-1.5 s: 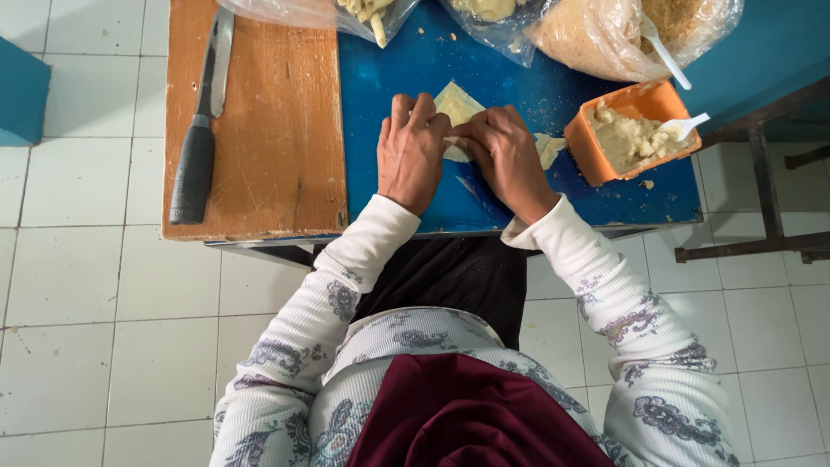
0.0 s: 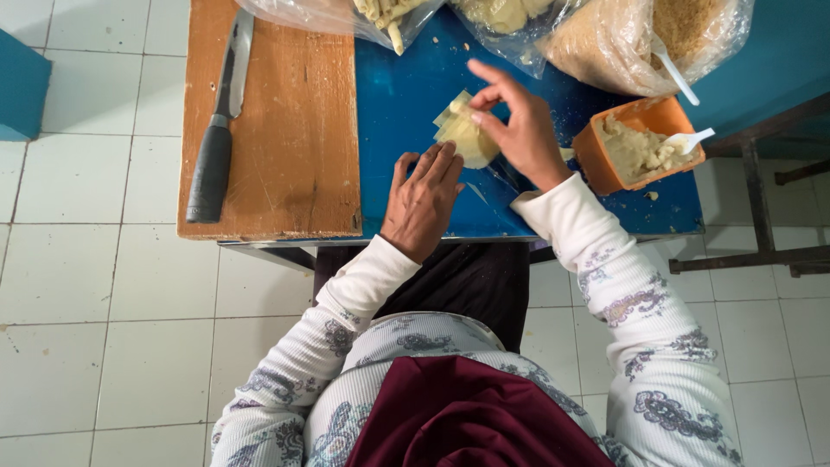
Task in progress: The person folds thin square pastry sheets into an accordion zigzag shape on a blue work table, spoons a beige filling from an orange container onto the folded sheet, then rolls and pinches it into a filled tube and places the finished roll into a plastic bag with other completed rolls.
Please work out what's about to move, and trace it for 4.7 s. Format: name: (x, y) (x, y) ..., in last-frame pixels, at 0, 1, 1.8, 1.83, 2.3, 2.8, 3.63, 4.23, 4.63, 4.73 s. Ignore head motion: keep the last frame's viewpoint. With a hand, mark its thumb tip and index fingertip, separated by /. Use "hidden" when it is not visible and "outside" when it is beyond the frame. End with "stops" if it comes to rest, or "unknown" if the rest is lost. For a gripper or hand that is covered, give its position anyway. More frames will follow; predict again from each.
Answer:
white plastic spoon for brown crumbs: (672, 70) (672, 70) (672, 70) (672, 70) (672, 70) (672, 70) (672, 70) (672, 70) (672, 70) outside
left hand: (459, 185)/(457, 157) (473, 195)/(471, 184) (475, 203)/(459, 193) (474, 204)/(459, 193) (474, 207)/(463, 190) (482, 201)/(475, 182) (488, 188)/(478, 165) (466, 128)/(457, 113) (461, 109)/(450, 92) (458, 110)/(443, 84)
right hand: (470, 114)/(472, 60) (603, 179)/(607, 160) (592, 185)/(612, 161) (590, 183)/(609, 162) (578, 187)/(594, 173) (496, 210)/(503, 192) (508, 181)/(536, 148) unknown

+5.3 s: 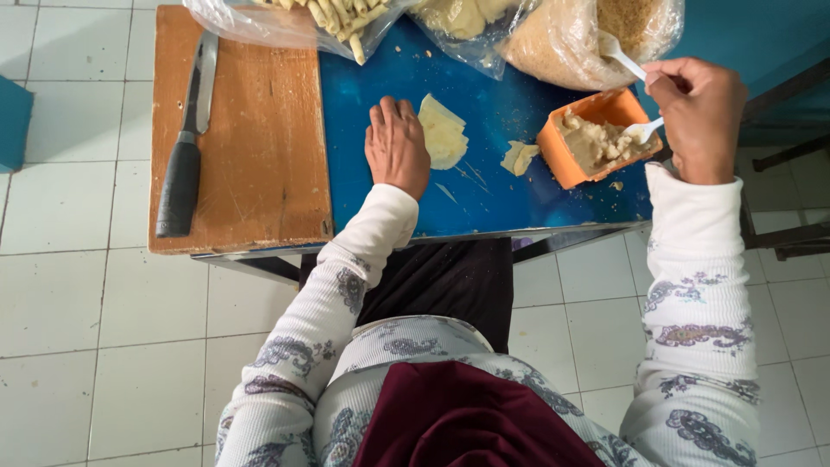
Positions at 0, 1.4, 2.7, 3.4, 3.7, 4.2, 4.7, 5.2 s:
white plastic spoon for brown crumbs: (626, 61) (465, 196) (624, 55) stops
fanned stack of pastry sheets: (438, 134) (442, 168) stops
left hand: (404, 134)/(405, 115) (407, 187)/(398, 159) (412, 201)/(404, 172) (418, 189)/(412, 159) (418, 188)/(405, 149) (430, 192)/(415, 143) (434, 211)/(431, 183) (432, 200)/(429, 183)
right hand: (653, 82)/(649, 67) (503, 205)/(497, 198) (612, 96)/(610, 84) (470, 195)/(480, 187) (464, 195)/(471, 179) (457, 203)/(451, 181) (454, 202)/(450, 184) (453, 187)/(453, 184)

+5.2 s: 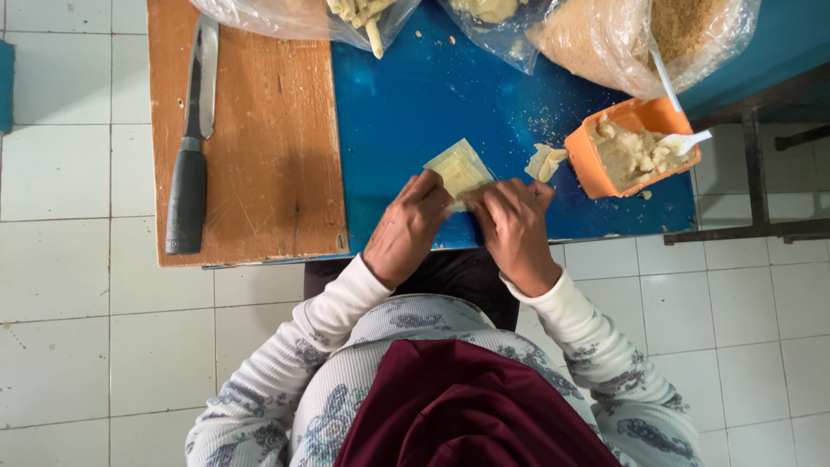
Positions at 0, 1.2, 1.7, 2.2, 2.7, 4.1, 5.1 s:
white plastic spoon for brown crumbs: (663, 75) (663, 75) (663, 75) (663, 75) (663, 75) (679, 84) (481, 195)
thin pastry sheet: (456, 205) (456, 197) (454, 190) (453, 169) hidden hidden hidden
left hand: (448, 215)/(446, 200) (448, 190)/(445, 191) (438, 206)/(444, 183) (453, 225)/(454, 191) (464, 237)/(468, 194) (429, 193)/(424, 194) (443, 195)/(435, 176)
right hand: (470, 200)/(470, 198) (462, 200)/(466, 192) (484, 206)/(461, 176) (465, 176)/(452, 133) outside (705, 117)/(702, 104) (530, 215)/(522, 207)

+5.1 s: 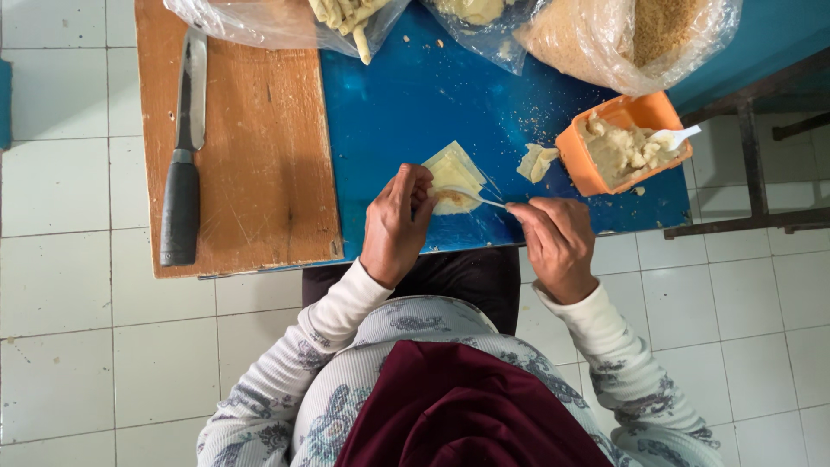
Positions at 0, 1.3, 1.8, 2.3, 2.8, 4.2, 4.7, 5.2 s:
white plastic spoon for brown crumbs: (473, 196) (658, 40) (658, 40) (658, 40) (658, 40) (658, 40) (652, 32) (662, 47)
left hand: (435, 197)/(426, 178) (446, 221)/(442, 185) (438, 201)/(442, 189) (446, 200)/(442, 189) (445, 182)/(440, 178) (432, 220)/(455, 192) stops
right hand: (522, 214)/(514, 207) (472, 217)/(466, 196) (469, 189)/(470, 184) (457, 197)/(459, 187) (460, 193)/(456, 181) (684, 16)/(678, 10) (660, 80)/(666, 71) (690, 83)/(686, 78)

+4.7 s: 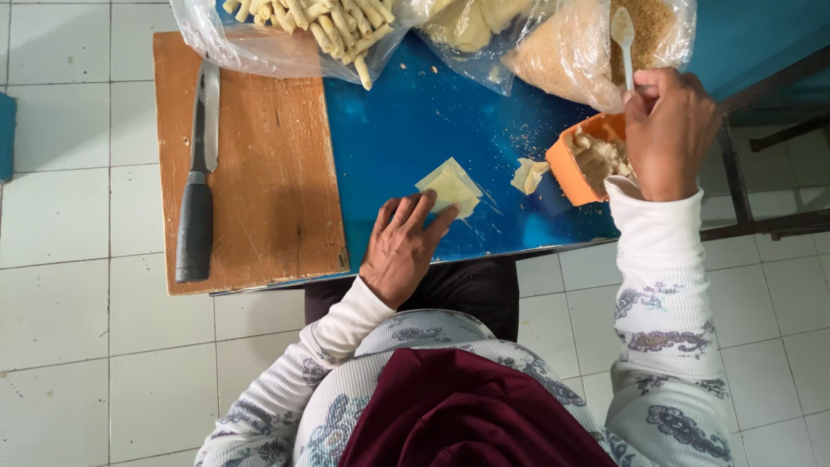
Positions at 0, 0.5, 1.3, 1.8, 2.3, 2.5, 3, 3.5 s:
white plastic spoon for brown crumbs: (626, 54) (637, 67) (520, 181) (475, 206) (652, 63) (628, 67) stops
left hand: (431, 232)/(453, 204) (431, 232)/(452, 203) (426, 210)/(413, 199) (427, 198)/(422, 198) (431, 196)/(430, 188) (436, 202)/(433, 184) (445, 216)/(441, 184) (455, 222)/(462, 185)
right hand: (637, 96)/(641, 88) (663, 98)/(660, 94) (554, 198)/(549, 189) (518, 226)/(509, 210) (672, 105)/(666, 93) (595, 126)/(581, 104) (487, 208)/(479, 190) (481, 203)/(485, 198)

